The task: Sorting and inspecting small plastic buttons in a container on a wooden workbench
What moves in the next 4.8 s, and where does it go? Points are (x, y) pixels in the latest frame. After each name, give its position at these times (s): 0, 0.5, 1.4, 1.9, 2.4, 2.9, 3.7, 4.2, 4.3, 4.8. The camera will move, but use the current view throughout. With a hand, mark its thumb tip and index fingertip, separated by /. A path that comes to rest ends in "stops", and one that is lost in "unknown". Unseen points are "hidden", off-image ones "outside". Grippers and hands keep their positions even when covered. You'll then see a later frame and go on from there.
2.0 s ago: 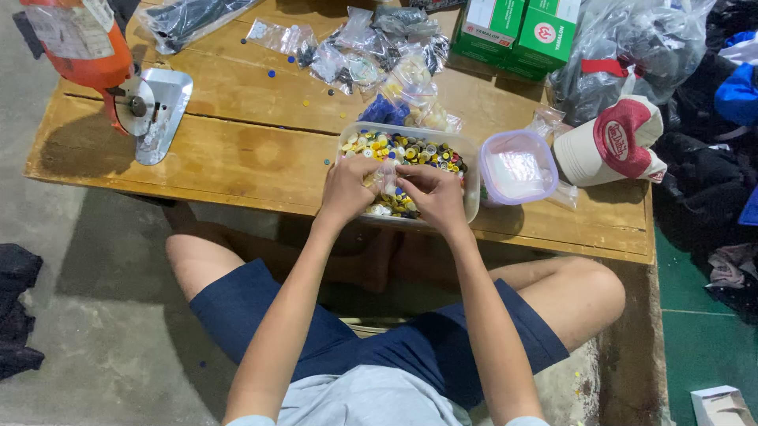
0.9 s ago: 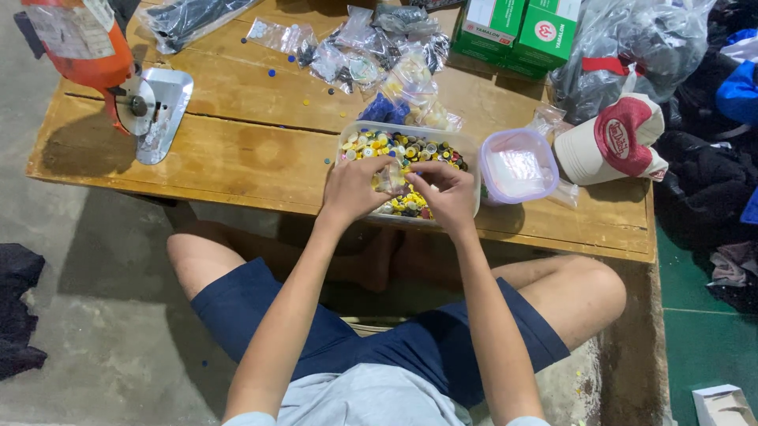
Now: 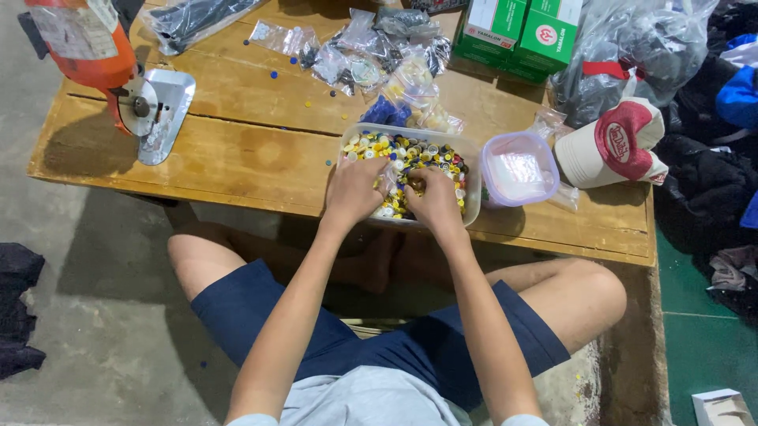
small clear zip bag of yellow buttons: (385, 179) (383, 181) (385, 186) (384, 184) (385, 181) (385, 184) (376, 171) (374, 151) (380, 156) (379, 160)
left hand: (385, 182)/(388, 170) (381, 186)/(388, 165) (392, 190)/(401, 173) (393, 186)/(396, 175) (398, 180)/(397, 170) (397, 194)/(394, 177) (400, 164)/(389, 156) (386, 151)/(373, 120) (396, 165)/(389, 139) (402, 156)/(390, 135)
right hand: (408, 188)/(409, 176) (401, 191)/(399, 178) (403, 183)/(399, 171) (403, 182)/(399, 173) (405, 182)/(405, 171) (400, 183)/(395, 171) (409, 189)/(406, 179) (413, 193)/(405, 188) (408, 195)/(399, 187) (404, 194)/(403, 180)

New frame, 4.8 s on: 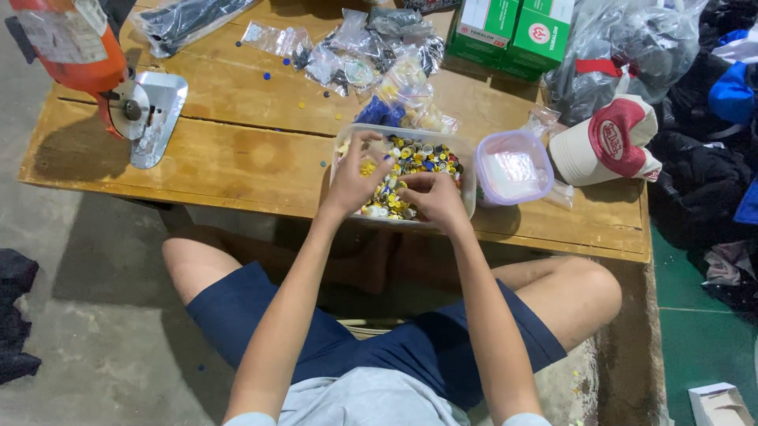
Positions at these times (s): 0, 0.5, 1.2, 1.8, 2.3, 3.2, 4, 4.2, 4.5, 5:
small clear zip bag of yellow buttons: (372, 160) (380, 168) (387, 174) (388, 176) (368, 159) (380, 171) (385, 173) stops
left hand: (396, 156)/(383, 135) (395, 162)/(397, 144) (406, 189)/(402, 146) (403, 193)/(404, 153) (377, 145)/(383, 137) (402, 175)/(394, 153) (402, 182)/(398, 157) stops
right hand: (399, 194)/(398, 180) (401, 183)/(399, 171) (414, 168)/(415, 158) (407, 168)/(405, 162) (403, 192)/(398, 181) (397, 197)/(395, 199) (404, 187)/(400, 175) (418, 188)/(406, 171) (420, 186)/(409, 163) (417, 179)/(415, 164)

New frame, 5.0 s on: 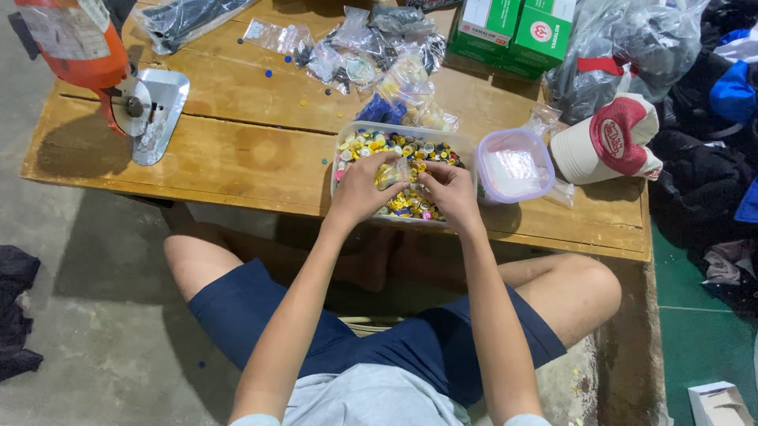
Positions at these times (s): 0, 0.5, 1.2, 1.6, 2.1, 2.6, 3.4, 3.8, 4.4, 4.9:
right hand: (419, 176)/(417, 161) (415, 174)/(413, 163) (422, 182)/(408, 166) (423, 182)/(418, 155) (424, 172)/(422, 159) (408, 184)/(403, 176) (408, 186)/(407, 181) (408, 181)/(408, 177) (412, 179)/(412, 174) (411, 178)/(413, 171)

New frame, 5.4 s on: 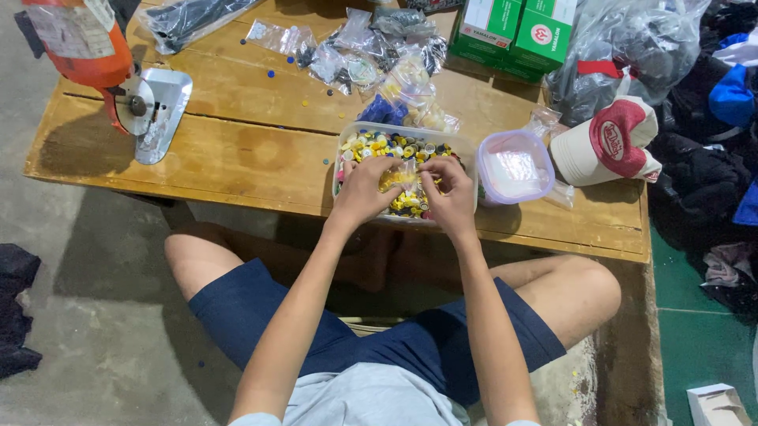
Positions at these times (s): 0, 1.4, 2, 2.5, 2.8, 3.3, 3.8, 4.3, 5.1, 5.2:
small clear zip bag of yellow buttons: (399, 179) (363, 150) (374, 160) (385, 155) (392, 156) (388, 158) (379, 138) (372, 140) (392, 168) (394, 159)
left hand: (402, 188)/(404, 163) (377, 145)/(384, 133) (394, 149)/(392, 140) (408, 155)/(402, 147) (405, 161)/(409, 143) (396, 174)/(401, 144) (373, 102)/(386, 115) (386, 128)/(383, 123) (394, 180)/(393, 170) (404, 175)/(397, 157)
right hand: (424, 172)/(420, 166) (415, 191)/(400, 176) (402, 188)/(398, 177) (423, 204)/(415, 200) (441, 197)/(433, 194) (431, 184)/(425, 179) (419, 179)/(419, 166) (393, 170)/(383, 155) (410, 179)/(403, 176) (412, 166)/(407, 155)

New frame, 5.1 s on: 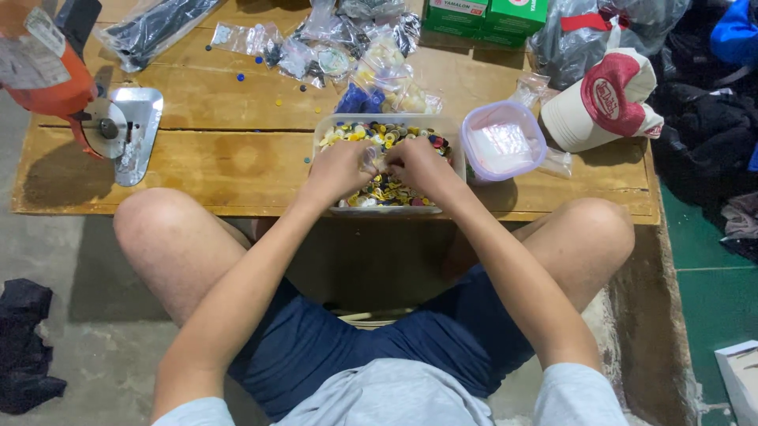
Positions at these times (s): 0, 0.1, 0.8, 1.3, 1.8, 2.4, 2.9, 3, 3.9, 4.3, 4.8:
small clear zip bag of yellow buttons: (371, 159) (370, 150) (375, 145) (374, 139) (375, 136) (404, 117) (379, 134) (377, 139) (376, 132) (355, 116) (371, 141)
left hand: (374, 172)/(372, 161) (381, 165)/(373, 147) (389, 157)/(371, 140) (387, 150)/(373, 128) (393, 158)/(385, 117) (392, 179)/(394, 169) (377, 114)/(393, 111) (379, 104)/(409, 119) (394, 130)/(396, 121) (371, 109)/(368, 106) (378, 145)/(372, 134)
right hand: (392, 167)/(385, 166) (390, 154)/(385, 144) (402, 144)/(392, 128) (394, 136)/(380, 103) (383, 138)/(389, 125) (410, 108)/(420, 107) (389, 128)/(393, 121) (394, 124)/(397, 116) (395, 138)/(397, 131) (384, 181)/(380, 181) (407, 167)/(400, 163)

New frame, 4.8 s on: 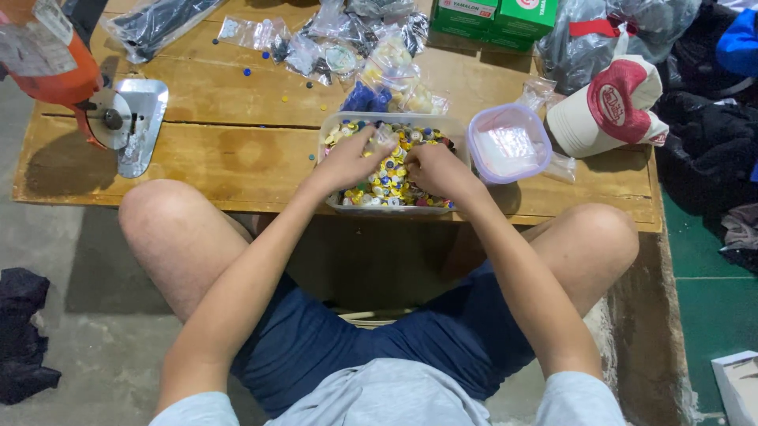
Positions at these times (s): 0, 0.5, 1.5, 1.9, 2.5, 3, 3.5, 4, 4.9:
left hand: (386, 144)/(379, 134) (385, 140)/(369, 129) (386, 134)/(370, 120) (384, 143)/(371, 127) (387, 146)/(373, 131) (388, 150)/(378, 132) (396, 158)/(392, 132) (394, 153)/(389, 131) (389, 147)/(378, 137)
right hand: (413, 168)/(406, 164) (401, 168)/(389, 166) (402, 157)/(393, 146) (419, 149)/(406, 146) (397, 175)/(395, 168) (401, 158)/(404, 124) (401, 134)/(403, 109) (405, 122)/(408, 107) (401, 173)/(395, 167)

